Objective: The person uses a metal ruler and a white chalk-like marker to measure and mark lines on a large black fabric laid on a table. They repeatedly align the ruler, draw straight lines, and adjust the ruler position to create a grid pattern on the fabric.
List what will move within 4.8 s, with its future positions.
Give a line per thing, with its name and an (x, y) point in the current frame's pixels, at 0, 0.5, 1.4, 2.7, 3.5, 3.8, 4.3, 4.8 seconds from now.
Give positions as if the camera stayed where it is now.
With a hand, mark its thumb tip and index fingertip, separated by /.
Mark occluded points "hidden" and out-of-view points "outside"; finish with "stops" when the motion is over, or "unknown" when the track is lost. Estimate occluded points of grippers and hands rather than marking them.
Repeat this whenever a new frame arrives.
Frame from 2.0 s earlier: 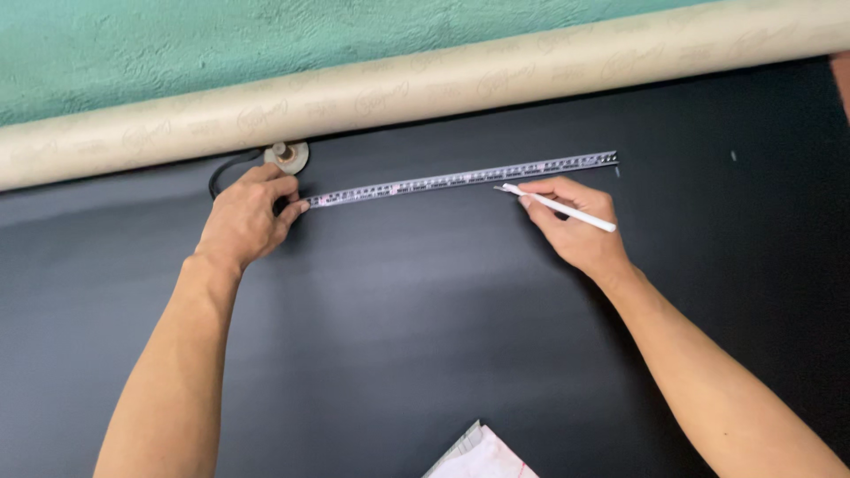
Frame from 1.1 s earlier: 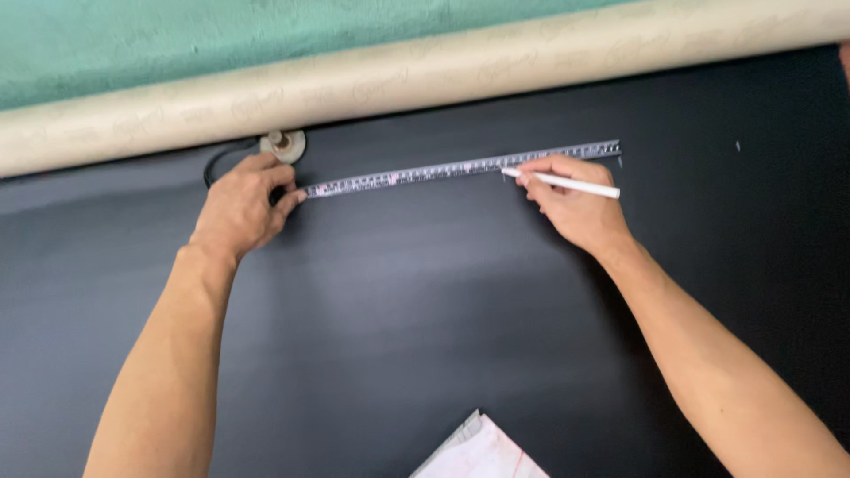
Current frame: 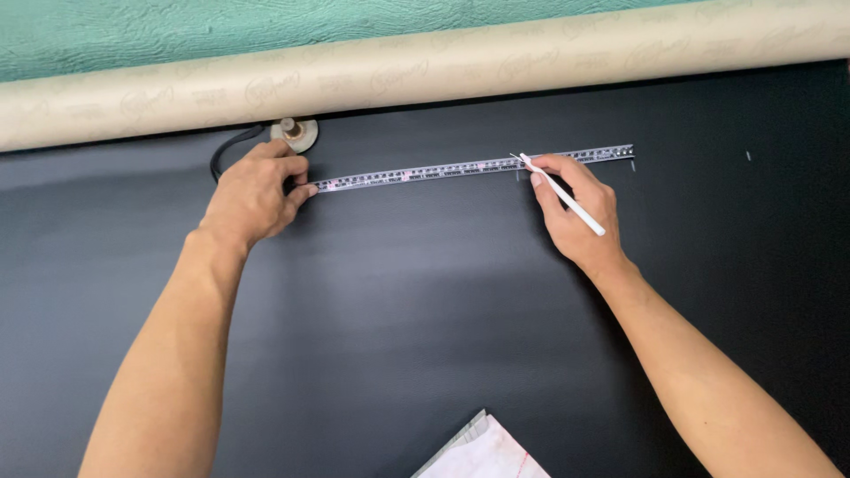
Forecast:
retractable metal tape measure: (460, 169) (480, 172) (485, 174) outside outside outside outside outside
white marking pencil: (563, 195) (474, 217) (464, 204) outside outside outside outside outside
white paper pattern with red and black lines: (482, 450) (482, 450) (482, 450) outside outside outside stops
left hand: (312, 191)/(298, 186) (326, 191)/(312, 187) (329, 198)/(319, 193) outside outside outside outside outside
right hand: (534, 178)/(534, 162) (443, 212)/(442, 197) (432, 199)/(432, 191) outside outside outside outside outside

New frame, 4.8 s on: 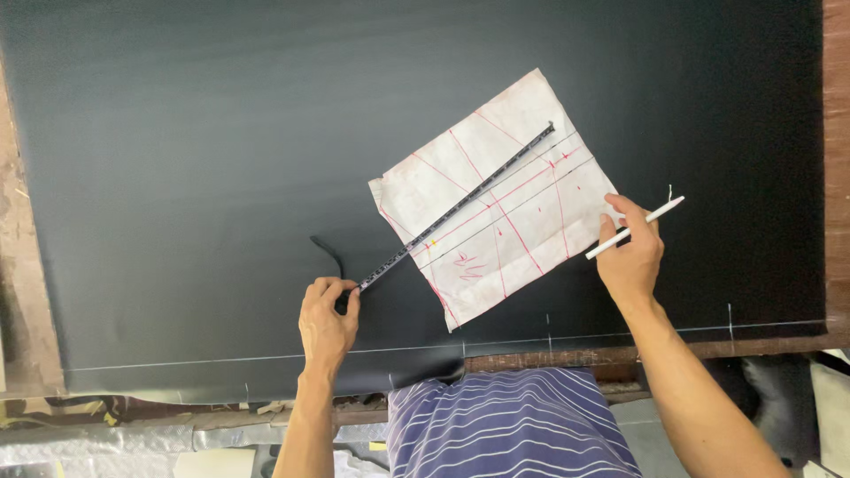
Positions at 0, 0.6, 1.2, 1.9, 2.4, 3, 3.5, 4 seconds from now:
retractable metal tape measure: (445, 218) (446, 234) (446, 279) (408, 269) (433, 262) (433, 264) (404, 232) (423, 247)
white marking pencil: (635, 227) (610, 218) (582, 214) (491, 250) (709, 228) (834, 185) (848, 196) (628, 248)
left hand: (357, 291)/(353, 287) (358, 300)/(359, 291) (361, 330)/(357, 327) (393, 278)/(389, 277) (419, 267)/(415, 266) (432, 259)/(426, 257) (395, 252)/(393, 243) (400, 260)/(403, 255)
right hand: (604, 218)/(610, 196) (578, 216)/(579, 192) (550, 225)/(552, 211) (470, 256)/(460, 229) (678, 216)/(695, 183) (824, 163)/(812, 146) (825, 178)/(822, 158) (601, 239)/(594, 218)

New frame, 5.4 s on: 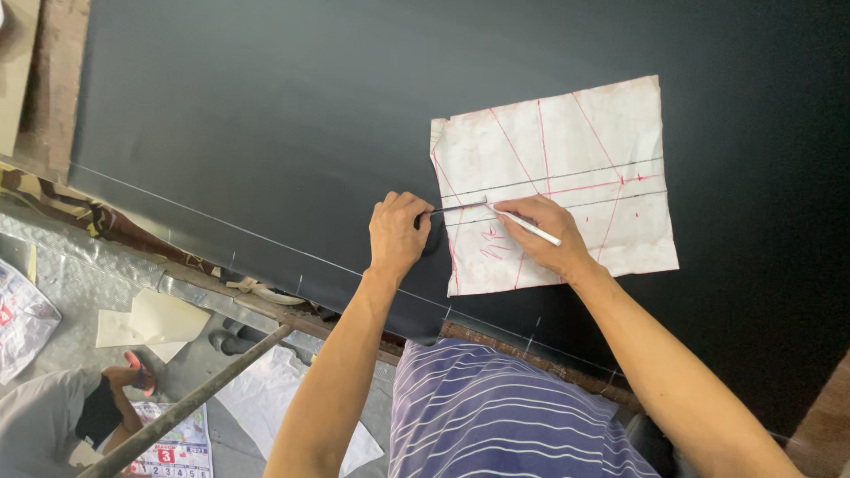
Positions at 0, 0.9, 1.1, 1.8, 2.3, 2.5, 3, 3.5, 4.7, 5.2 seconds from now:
retractable metal tape measure: (452, 208) (455, 199) (444, 183) (451, 169) (529, 214) (588, 243) (740, 304) (747, 302) (748, 269) (664, 262)
white marking pencil: (523, 224) (535, 203) (557, 202) outside outside outside outside outside hidden hidden
left hand: (425, 213)/(428, 212) (426, 208)/(429, 205) (419, 197)/(421, 193) (435, 179)/(435, 169) (521, 229)/(514, 225) (585, 249)/(578, 246) (735, 314)/(725, 309) (740, 317)/(731, 311) (729, 281)/(727, 276) (648, 271)/(646, 265)
right hand: (505, 221)/(499, 209) (509, 200)/(506, 185) (526, 202)/(523, 188) outside outside outside outside outside outside unknown

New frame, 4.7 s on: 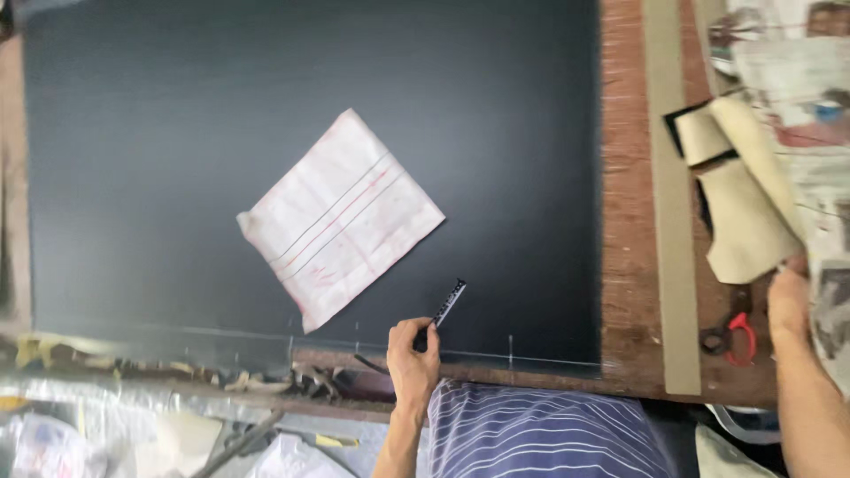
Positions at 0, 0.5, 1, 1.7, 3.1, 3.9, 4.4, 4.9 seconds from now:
retractable metal tape measure: (442, 312) (384, 322) (340, 324) (340, 330) (329, 308) stops
short dark pen with white tip: hidden hidden hidden (579, 295) (543, 300) (408, 286) (368, 297) (364, 300)
left hand: (429, 326)/(427, 322) (371, 334)/(369, 329) (329, 341)/(326, 338) (320, 342)/(320, 340) (312, 323)/(311, 322) stops

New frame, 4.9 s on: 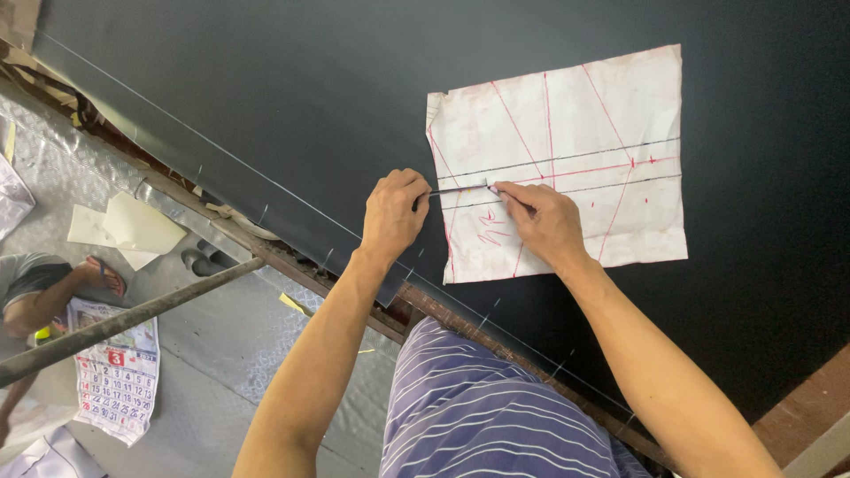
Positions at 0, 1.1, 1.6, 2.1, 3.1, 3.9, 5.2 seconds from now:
retractable metal tape measure: (452, 190) (453, 186) (494, 189) (528, 177) (539, 167) stops
short dark pen with white tip: (506, 195) (509, 190) (540, 171) (635, 147) (694, 176) (613, 184) (548, 188)
left hand: (425, 194)/(426, 192) (427, 192)/(427, 191) (465, 198)/(467, 181) (452, 191)/(450, 186) stops
right hand: (506, 198)/(499, 185) (506, 192)/(501, 181) (541, 187)/(535, 171) (619, 164)/(617, 151) (667, 183)/(672, 165) (612, 192)/(610, 175) (545, 192)/(541, 181)

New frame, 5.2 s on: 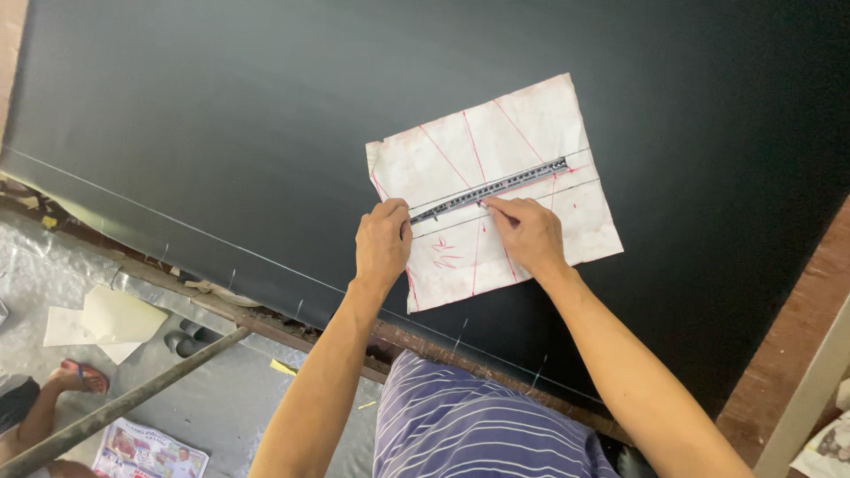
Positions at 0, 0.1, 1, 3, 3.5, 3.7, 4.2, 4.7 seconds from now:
retractable metal tape measure: (485, 190) (483, 192) (484, 191) (516, 191) (520, 230) (538, 221) stops
short dark pen with white tip: (497, 208) (514, 208) (541, 199) hidden (712, 202) (741, 180) stops
left hand: (406, 221)/(408, 220) (406, 221)/(407, 220) (407, 218)/(408, 216) (473, 216)/(470, 208) (479, 278)/(470, 279) (500, 273)/(489, 277) stops
right hand: (496, 212)/(491, 202) (513, 207)/(508, 196) (534, 195)/(531, 187) unknown

